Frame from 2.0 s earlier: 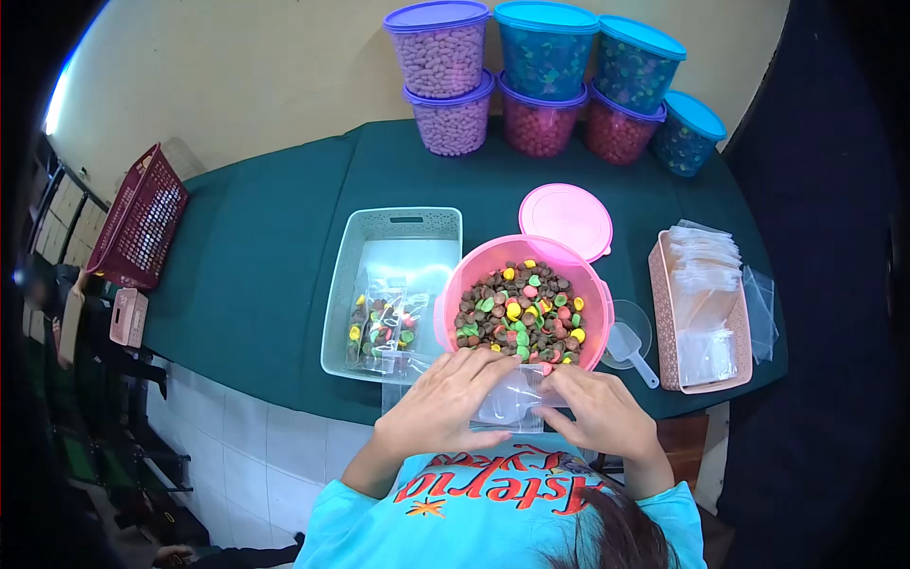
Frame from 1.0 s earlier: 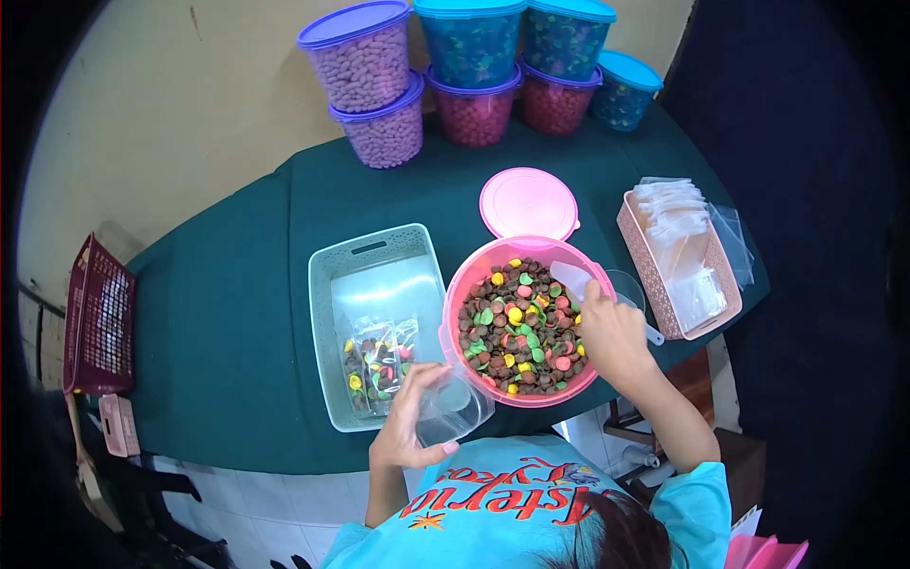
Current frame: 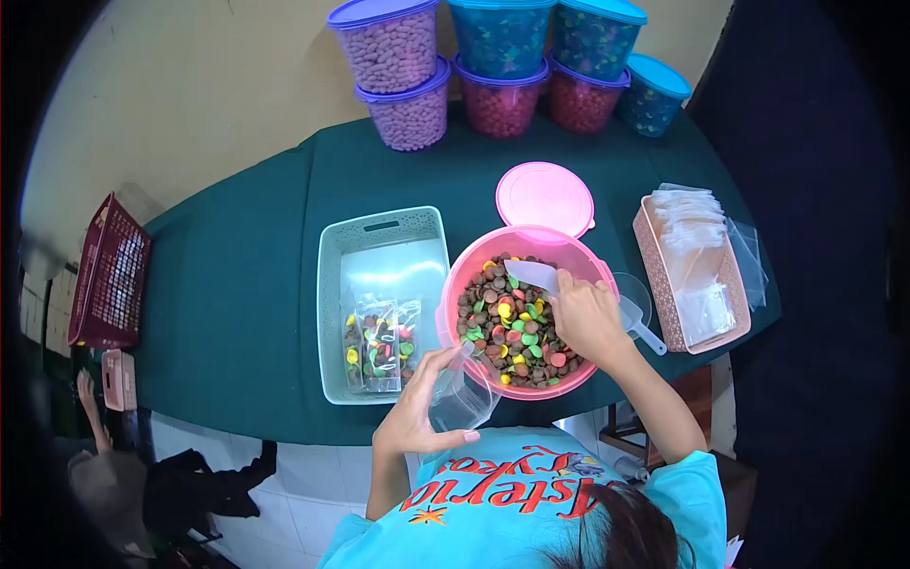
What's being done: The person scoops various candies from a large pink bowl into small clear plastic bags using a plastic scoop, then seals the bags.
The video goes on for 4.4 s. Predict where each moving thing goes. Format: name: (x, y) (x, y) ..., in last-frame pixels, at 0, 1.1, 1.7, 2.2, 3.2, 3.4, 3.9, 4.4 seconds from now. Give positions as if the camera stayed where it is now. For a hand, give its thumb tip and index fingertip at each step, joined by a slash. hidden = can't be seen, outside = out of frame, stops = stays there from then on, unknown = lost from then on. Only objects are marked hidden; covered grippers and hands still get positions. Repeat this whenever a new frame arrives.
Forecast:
translucent plastic scoop: (543, 277) (512, 317) (535, 332) (536, 295) (551, 281) (575, 294) (579, 338) (507, 336)
clear plastic zip bag: (458, 394) (475, 414) (457, 402) (479, 360) (470, 391) (463, 393) (448, 377) (445, 359)
left hand: (476, 434)/(461, 348) (502, 446)/(459, 369) (486, 440)/(442, 356) (510, 395)/(464, 320) (503, 414)/(443, 354) (495, 413)/(438, 353) (474, 412)/(431, 335) (460, 405)/(429, 321)
right hand: (557, 299)/(565, 277) (544, 318)/(534, 313) (559, 315)/(559, 317) (568, 258)/(579, 270) (574, 277)/(560, 263) (601, 282)/(589, 271) (602, 321)/(612, 322) (527, 327)/(530, 314)

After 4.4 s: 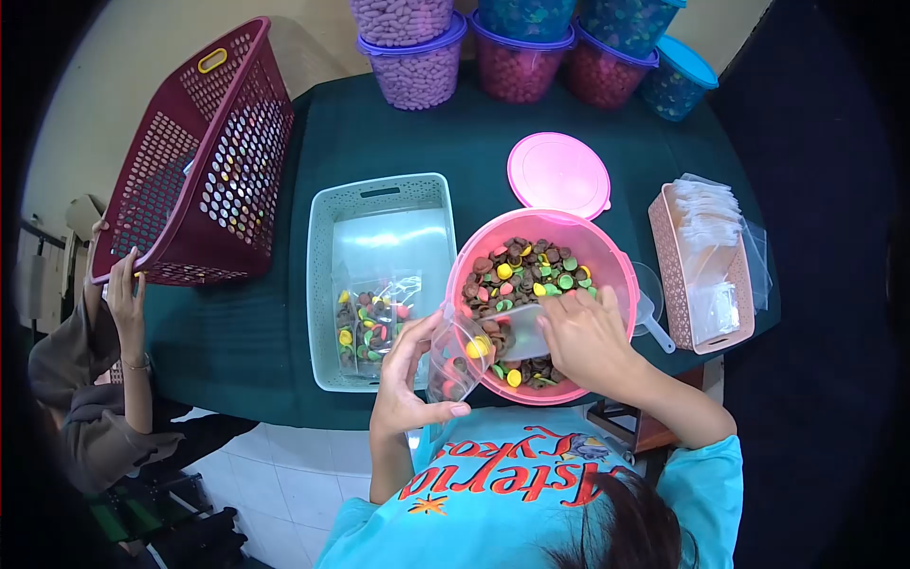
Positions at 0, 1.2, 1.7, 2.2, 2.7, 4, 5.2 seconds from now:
translucent plastic scoop: (522, 331) (568, 317) (532, 378) (603, 274) (587, 301) (549, 323) (571, 366)
clear plastic zip bag: (455, 360) (490, 417) (513, 398) (491, 366) (486, 369) (499, 390) (525, 385)
left hand: (471, 413)/(437, 314) (526, 444)/(473, 376) (547, 424)/(496, 346) (516, 408)/(479, 317) (512, 412)/(475, 320) (535, 420)/(480, 344) (550, 416)/(515, 327)
right hand: (545, 324)/(548, 309) (584, 286)/(587, 290) (568, 359)/(578, 345) (631, 271)/(630, 251) (608, 294)/(609, 284) (560, 287)/(574, 287) (579, 331)/(607, 320)

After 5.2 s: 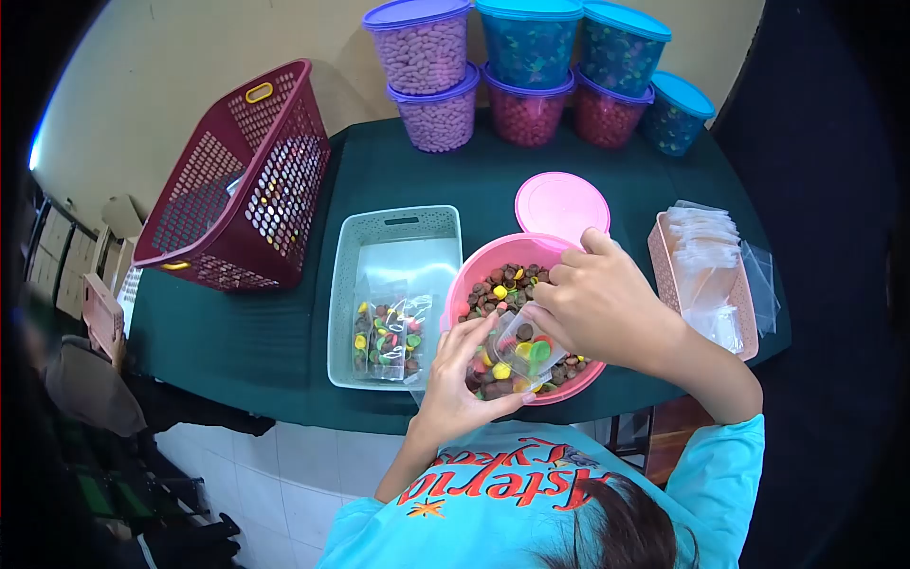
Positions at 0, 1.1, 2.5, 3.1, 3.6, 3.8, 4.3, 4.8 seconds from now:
translucent plastic scoop: (532, 339) (530, 307) stops
clear plastic zip bag: (500, 366) (517, 331) (561, 357) (586, 383) (609, 363) (607, 363) (587, 342) (639, 392)
left hand: (524, 398)/(492, 314) (502, 355)/(427, 278) (573, 381)/(563, 350) (573, 373)/(549, 334) (457, 357)/(429, 322) (454, 343)/(429, 309) (538, 348)/(529, 281) (627, 382)/(633, 345)
right hand: (539, 311)/(567, 305) (546, 353)/(542, 338) (589, 420)/(589, 384) (615, 416)/(607, 384) (652, 381)/(637, 353) (648, 379)/(639, 352) (622, 385)/(615, 343) (689, 393)/(646, 341)

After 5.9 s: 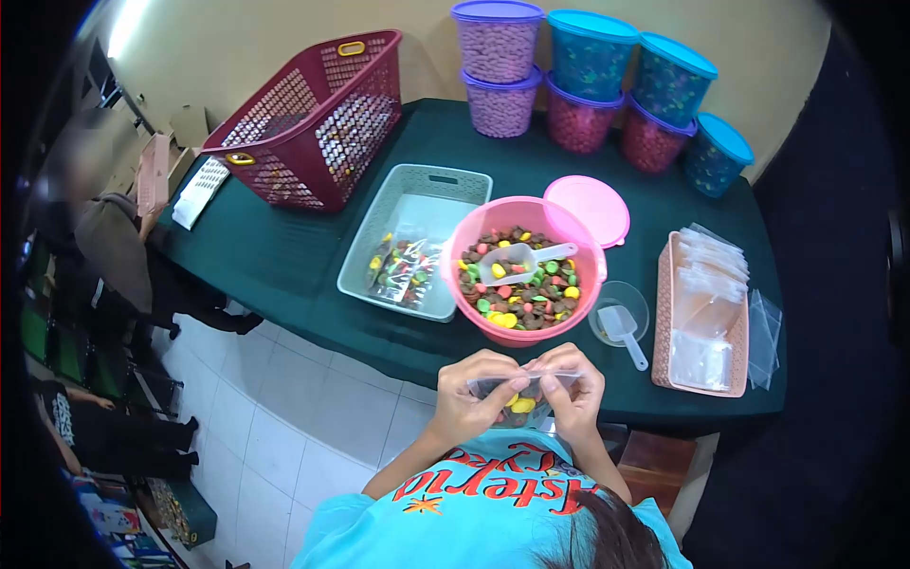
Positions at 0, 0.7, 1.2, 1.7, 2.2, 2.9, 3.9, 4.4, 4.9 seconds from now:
clear plastic zip bag: (522, 400) (328, 438) (315, 374) (355, 273) (408, 251) (415, 261) hidden hidden hidden
clear plastic zip bag: hidden hidden hidden hidden hidden hidden (701, 360) (701, 360) (720, 352)
left hand: (520, 380)/(518, 374) (311, 428)/(306, 422) (298, 357)/(296, 356) (320, 259)/(314, 263) (367, 249)/(370, 245) (398, 340)/(409, 323) (657, 380)/(649, 384) (695, 353)/(701, 327) (705, 355)/(721, 339)
right hand: (537, 377)/(540, 372) (355, 434)/(361, 432) (343, 372)/(346, 370) (381, 283)/(382, 279) (431, 275)/(441, 268) (410, 341)/(430, 327) (651, 460)/(657, 449) (693, 396)/(697, 386) (691, 404)/(710, 392)

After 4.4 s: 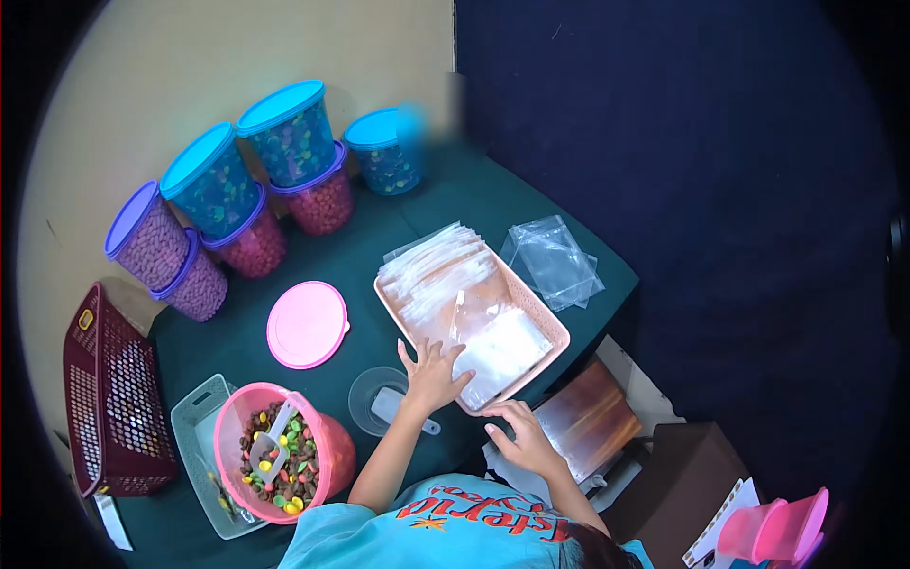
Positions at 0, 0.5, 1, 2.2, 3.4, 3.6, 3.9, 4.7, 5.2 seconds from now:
translucent plastic scoop: (272, 447) (272, 447) (272, 447) (272, 447) (272, 447) (271, 450) (277, 454) (266, 502) (224, 495)
clear plastic zip bag: (498, 353) (493, 355) (467, 455) (240, 485) (201, 503) (187, 496) (189, 499) (192, 482) (199, 489)
left hand: (472, 374)/(460, 345) (467, 389)/(469, 363) (464, 521)/(462, 494) (254, 560)/(241, 552) (207, 528)/(209, 487) (189, 530)/(197, 484) (183, 523)/(197, 484) (193, 500)/(206, 465) (211, 508)/(212, 479)
right hand: (491, 428)/(489, 415) (495, 437)/(503, 413) (476, 504)/(478, 500) (243, 545)/(225, 537) (246, 528)/(221, 526) (266, 461)/(236, 436) (276, 454)/(258, 448) (273, 527)/(258, 526) (242, 529)/(213, 514)

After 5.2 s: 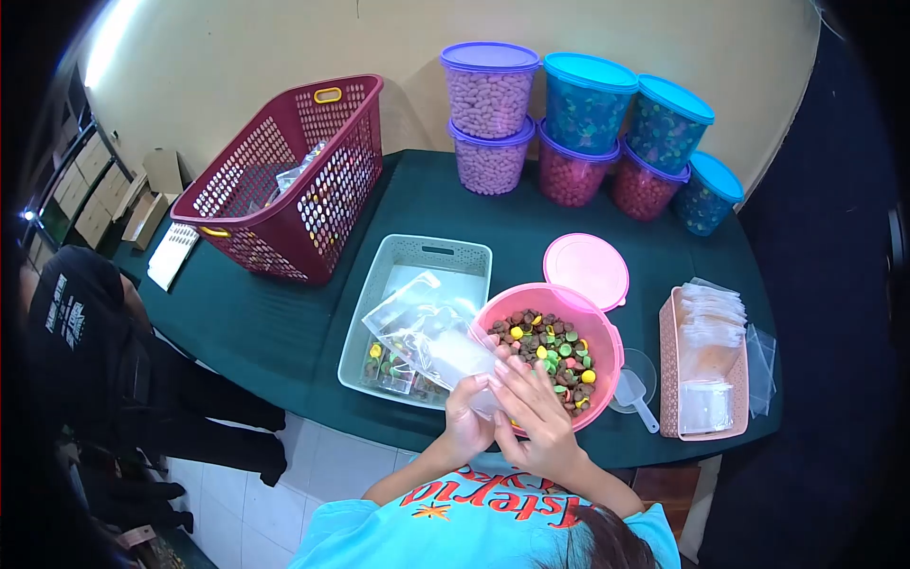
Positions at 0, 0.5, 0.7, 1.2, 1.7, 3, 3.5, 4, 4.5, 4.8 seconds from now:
translucent plastic scoop: (466, 364) (458, 368) (453, 360) (484, 363) (505, 406) (516, 427) (512, 446) (570, 319) (540, 315) (521, 323)
clear plastic zip bag: (434, 339) (448, 360) (445, 353) (438, 333) (447, 386) (474, 417) (472, 440) (453, 411) (460, 399) (465, 400)
left hand: (477, 375)/(491, 345) (488, 398)/(500, 359) (484, 389)/(494, 350) (493, 379)/(491, 327) (372, 394)/(386, 356) (499, 476)/(519, 385) (485, 476)/(494, 409) (462, 449)/(458, 374) (465, 438)/(470, 364) (471, 442)/(466, 365)
right hand: (502, 419)/(497, 387) (512, 441)/(527, 421) (509, 429)/(512, 418) (519, 420)/(522, 397) (540, 441)/(536, 419) (555, 443)/(540, 414) (564, 468)/(557, 445) (574, 344)/(591, 315) (565, 332)/(563, 303) (551, 337)/(545, 314)

